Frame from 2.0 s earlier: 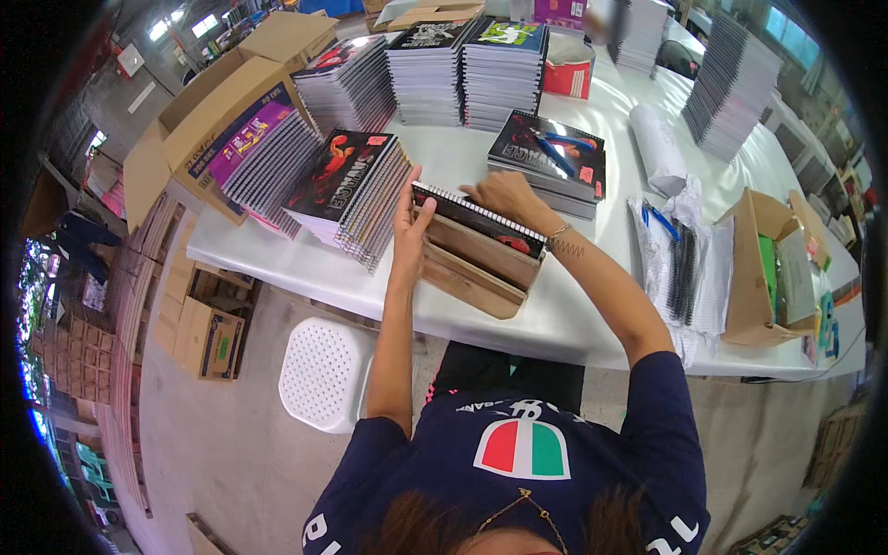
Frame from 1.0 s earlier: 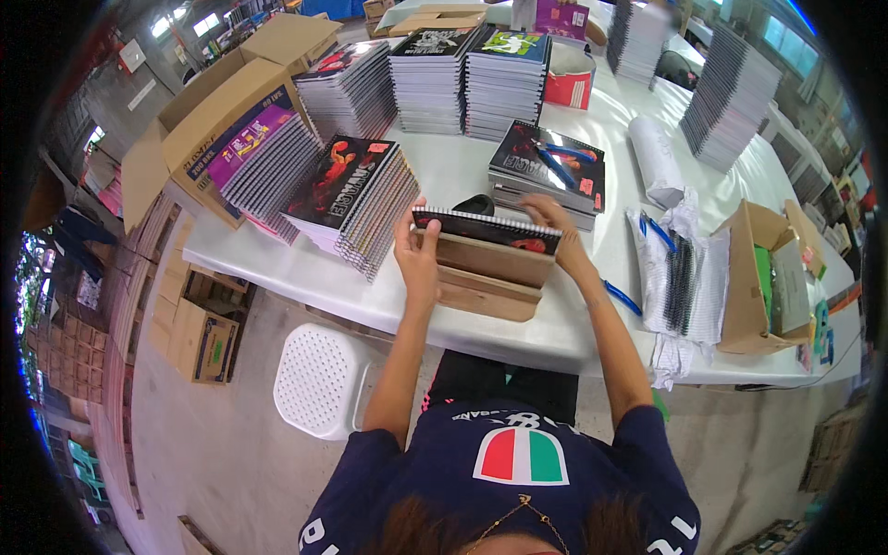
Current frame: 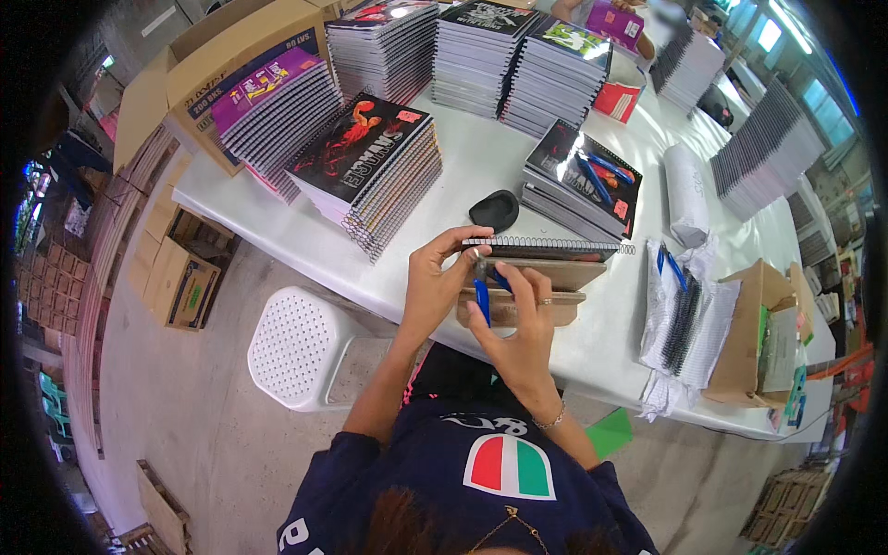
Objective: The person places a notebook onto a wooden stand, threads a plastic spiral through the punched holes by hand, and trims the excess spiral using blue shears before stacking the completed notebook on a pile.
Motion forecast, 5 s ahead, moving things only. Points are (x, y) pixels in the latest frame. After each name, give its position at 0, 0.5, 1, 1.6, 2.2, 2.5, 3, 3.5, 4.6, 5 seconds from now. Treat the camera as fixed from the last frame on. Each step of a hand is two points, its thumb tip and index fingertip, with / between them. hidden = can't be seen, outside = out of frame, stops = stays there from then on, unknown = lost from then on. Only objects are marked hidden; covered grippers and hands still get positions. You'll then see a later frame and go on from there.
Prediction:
black spiral notebook with red figure: (541, 251) (542, 251) (537, 250) (359, 137) (360, 144) stops
blue-handled shears: (484, 289) (476, 311) (624, 326) (626, 325) (626, 327) (631, 324) (628, 335) stops
left hand: (478, 250)/(486, 231) (470, 251)/(487, 235) (458, 238)/(467, 225) (407, 61)/(413, 68) (331, 152)/(331, 132) (331, 150)/(329, 132) (345, 120)/(348, 139) (343, 114)/(353, 135) (333, 105)/(351, 122) (351, 265)/(357, 200)
right hand: (475, 307)/(505, 265) (473, 303)/(477, 282) (618, 328)/(631, 311) (619, 331)/(631, 316) (619, 331)/(631, 315) (625, 322)/(635, 306) (398, 148)/(435, 152) (396, 145)/(430, 163) (429, 141)/(464, 142) (628, 163)/(630, 155)

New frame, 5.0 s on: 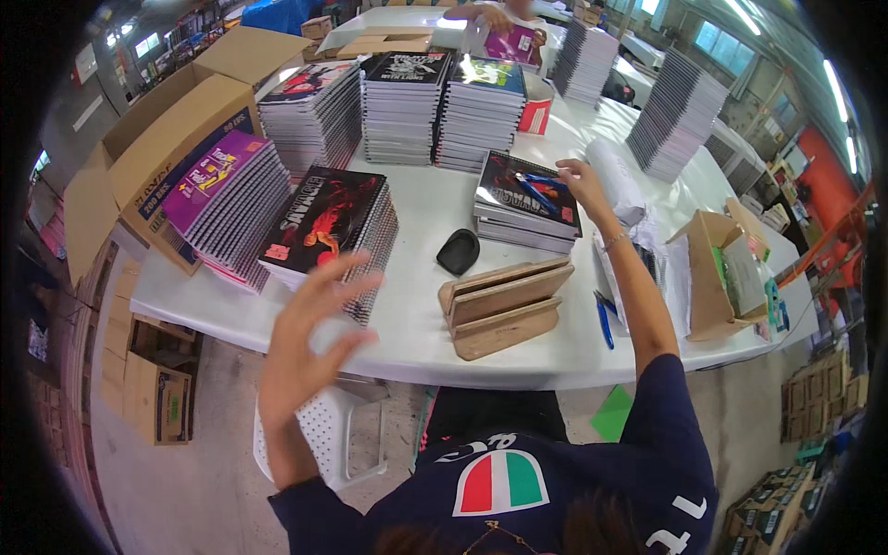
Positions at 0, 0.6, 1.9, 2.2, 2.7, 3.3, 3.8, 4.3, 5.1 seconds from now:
black spiral notebook with red figure: (529, 191) (514, 193) (600, 207) (600, 244) (480, 278) (465, 282) (472, 283) (477, 283) (490, 281)
black plastic spiral coil: hidden hidden hidden hidden hidden (657, 299) (675, 291) (673, 290) (595, 277)
left hand: (366, 336)/(350, 275) (493, 377)/(491, 342) (404, 324)/(399, 307) (399, 350)/(393, 335) (450, 305)/(429, 275) (395, 249)/(398, 239) (396, 257)/(401, 250) (412, 267)/(395, 248) (548, 291)/(528, 282)
right hand: (551, 170)/(551, 162) (535, 181)/(535, 177) (630, 204)/(631, 190) (624, 229)/(622, 214) (563, 254)/(564, 228) (649, 314)/(652, 322) (677, 307)/(676, 310) (685, 308)/(687, 310) (573, 283)/(570, 271)

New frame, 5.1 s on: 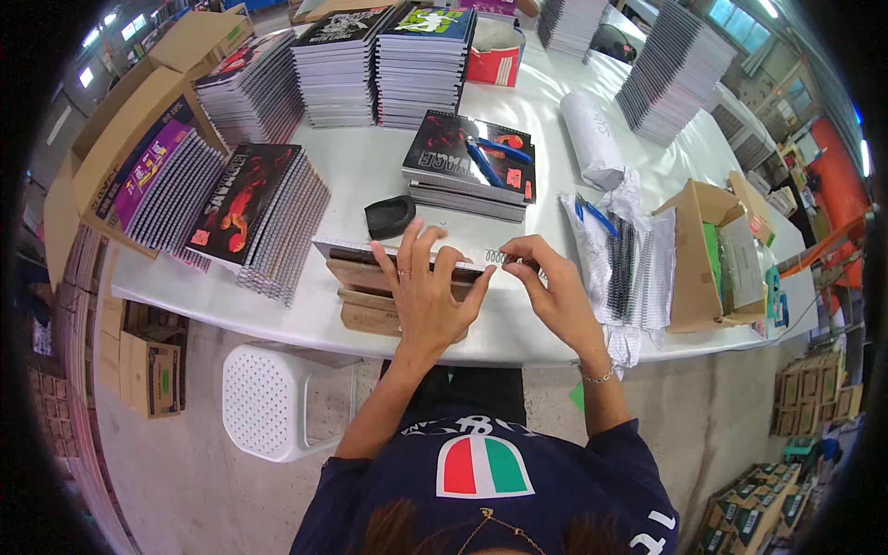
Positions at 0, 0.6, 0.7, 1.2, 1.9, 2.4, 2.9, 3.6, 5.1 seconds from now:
black spiral notebook with red figure: (398, 262) (397, 279) (397, 279) (401, 267) (387, 262) (389, 258) (378, 265) (389, 261) (383, 268)
black rubber pad: (390, 216) (390, 216) (390, 216) (390, 216) (390, 216) (436, 215) (489, 245) (503, 295) (427, 295)
black plastic spiral coil: (544, 261) (561, 267) (568, 259) (559, 275) (524, 294) (524, 293) (527, 292) (563, 317) (509, 317)
left hand: (487, 272)/(460, 261) (470, 302)/(462, 284) (469, 303)/(462, 284) (473, 280)/(467, 258) (487, 292)/(483, 275) (487, 292)/(484, 274) (476, 287)/(468, 266) (456, 284)/(427, 260) (434, 293)/(397, 253)
right hand: (514, 266)/(511, 251) (506, 295)/(493, 281) (507, 295)/(490, 283) (514, 285)/(498, 269) (433, 227)/(426, 209) (455, 225)/(453, 227) (542, 242)/(516, 237) (541, 330)/(537, 302) (461, 314)/(468, 287)

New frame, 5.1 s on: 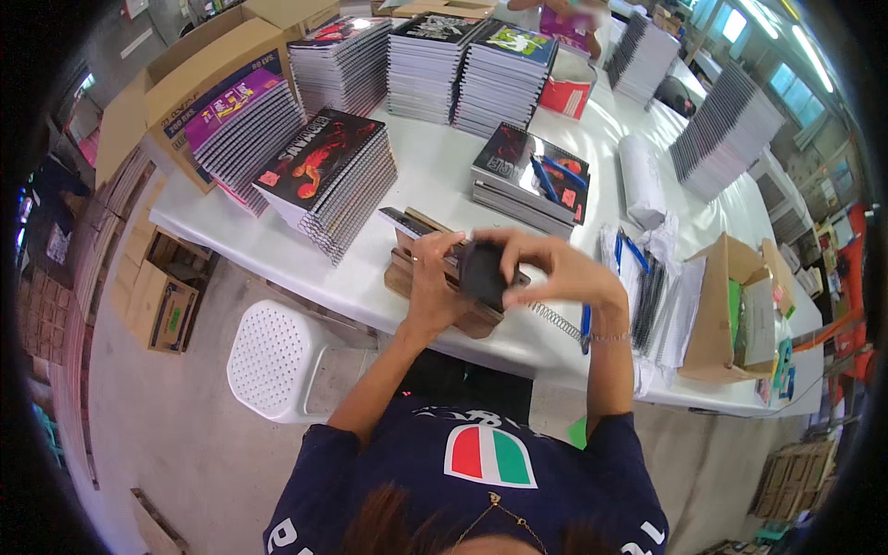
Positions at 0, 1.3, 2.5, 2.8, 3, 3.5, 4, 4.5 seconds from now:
black spiral notebook with red figure: (441, 246) (462, 248) (459, 243) (464, 238) (458, 239) (454, 239) (456, 233) (449, 233)
black rubber pad: (483, 272) (490, 235) (449, 210) (468, 197) (438, 203) (449, 176) (465, 190) (426, 193)
black plastic spiral coil: (547, 314) (534, 284) (508, 257) (494, 244) (497, 249) (476, 241) (472, 230) (463, 228)
left hand: (480, 282)/(460, 234) (440, 244)/(410, 201) (441, 235)/(408, 201) (438, 231)/(409, 195) (419, 218)/(400, 183) (416, 215)/(402, 177) (413, 212)/(401, 172) (409, 211)/(399, 174)
right hand: (508, 297)/(518, 276) (503, 255)/(514, 244) (462, 222)/(474, 212) (458, 208)/(472, 203) (454, 205)/(467, 210) (454, 185)/(465, 196) (453, 187)/(468, 195) (443, 191)/(446, 200)

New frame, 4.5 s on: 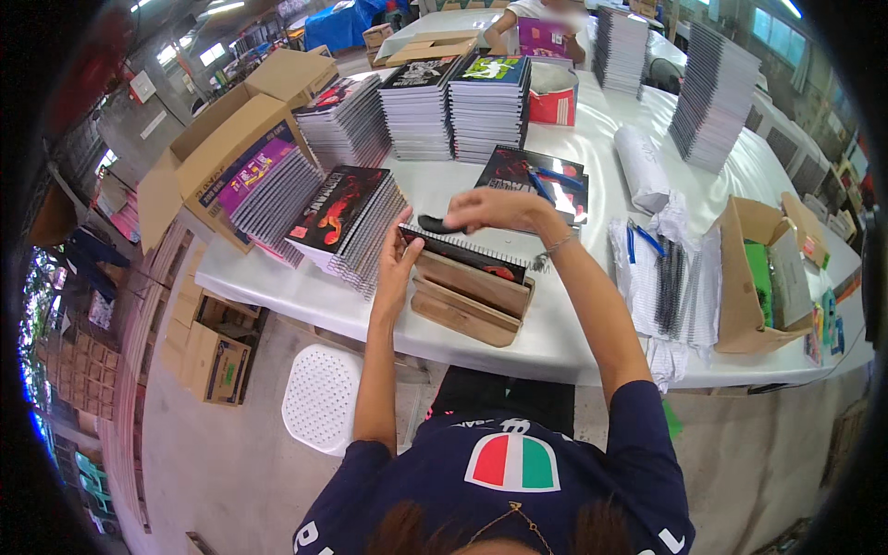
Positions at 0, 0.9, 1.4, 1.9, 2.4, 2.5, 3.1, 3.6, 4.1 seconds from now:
black spiral notebook with red figure: (463, 255) (507, 255) (500, 260) (496, 260) (500, 258) (499, 257) (497, 260) (349, 176) (341, 207)
black rubber pad: (437, 223) (460, 255) stops
blue-handled shears: hidden (611, 316) (627, 308) (642, 306) (472, 315) (471, 313) (552, 322) (622, 304) (608, 298)
black plastic spiral coil: (475, 248) (510, 251) (512, 256) (511, 257) (514, 256) (512, 255) (511, 257) (304, 155) (306, 195)
left hand: (424, 241)/(411, 211) (456, 277)/(442, 255) (459, 279)/(457, 267) (464, 279)/(458, 264) (456, 284)/(459, 266) (454, 284)/(460, 265) (462, 284)/(461, 263) (289, 205)/(289, 205) (295, 222)/(284, 227)
right hand: (448, 218)/(456, 226) (629, 243)/(654, 224) (596, 325)/(632, 299) (618, 311)/(640, 294) (466, 329)/(477, 285) (463, 327)/(475, 285) (544, 314)/(550, 290) (616, 309)/(625, 289) (531, 273)/(538, 250)

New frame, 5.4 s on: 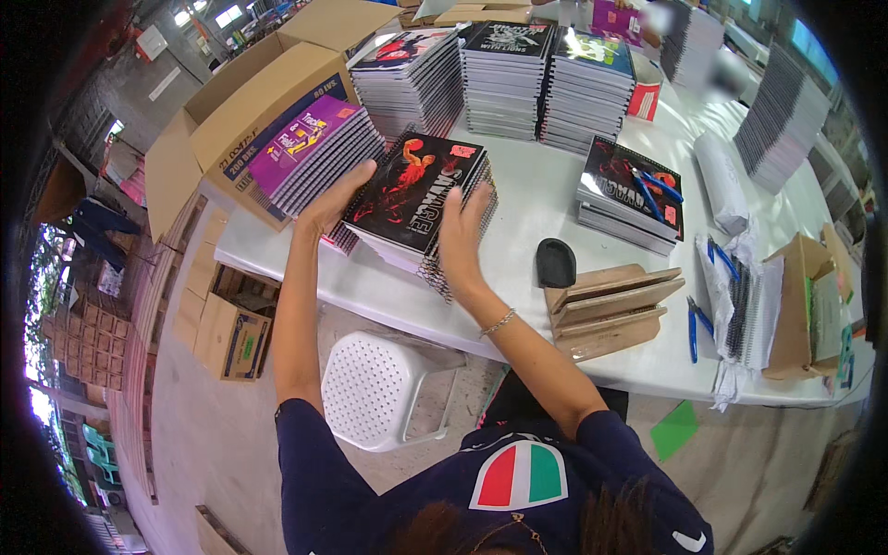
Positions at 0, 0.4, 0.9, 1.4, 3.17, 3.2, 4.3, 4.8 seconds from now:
black spiral notebook with red figure: (633, 186) (633, 186) (633, 186) (633, 186) (633, 181) (634, 180) (702, 259) (649, 279)
left hand: (368, 162)/(380, 169) (375, 232)/(366, 231) (404, 213)/(405, 219) (361, 237)/(385, 231) (535, 301)/(534, 284) (538, 294)/(538, 277) (552, 417)/(602, 377) (455, 493)/(606, 506)
right hand: (455, 186)/(487, 177) (453, 112)/(467, 130) (444, 127)/(464, 150) (448, 113)/(451, 150) (663, 171)/(669, 165) (664, 170)/(669, 162) (753, 249)/(760, 234) (707, 260)/(704, 248)

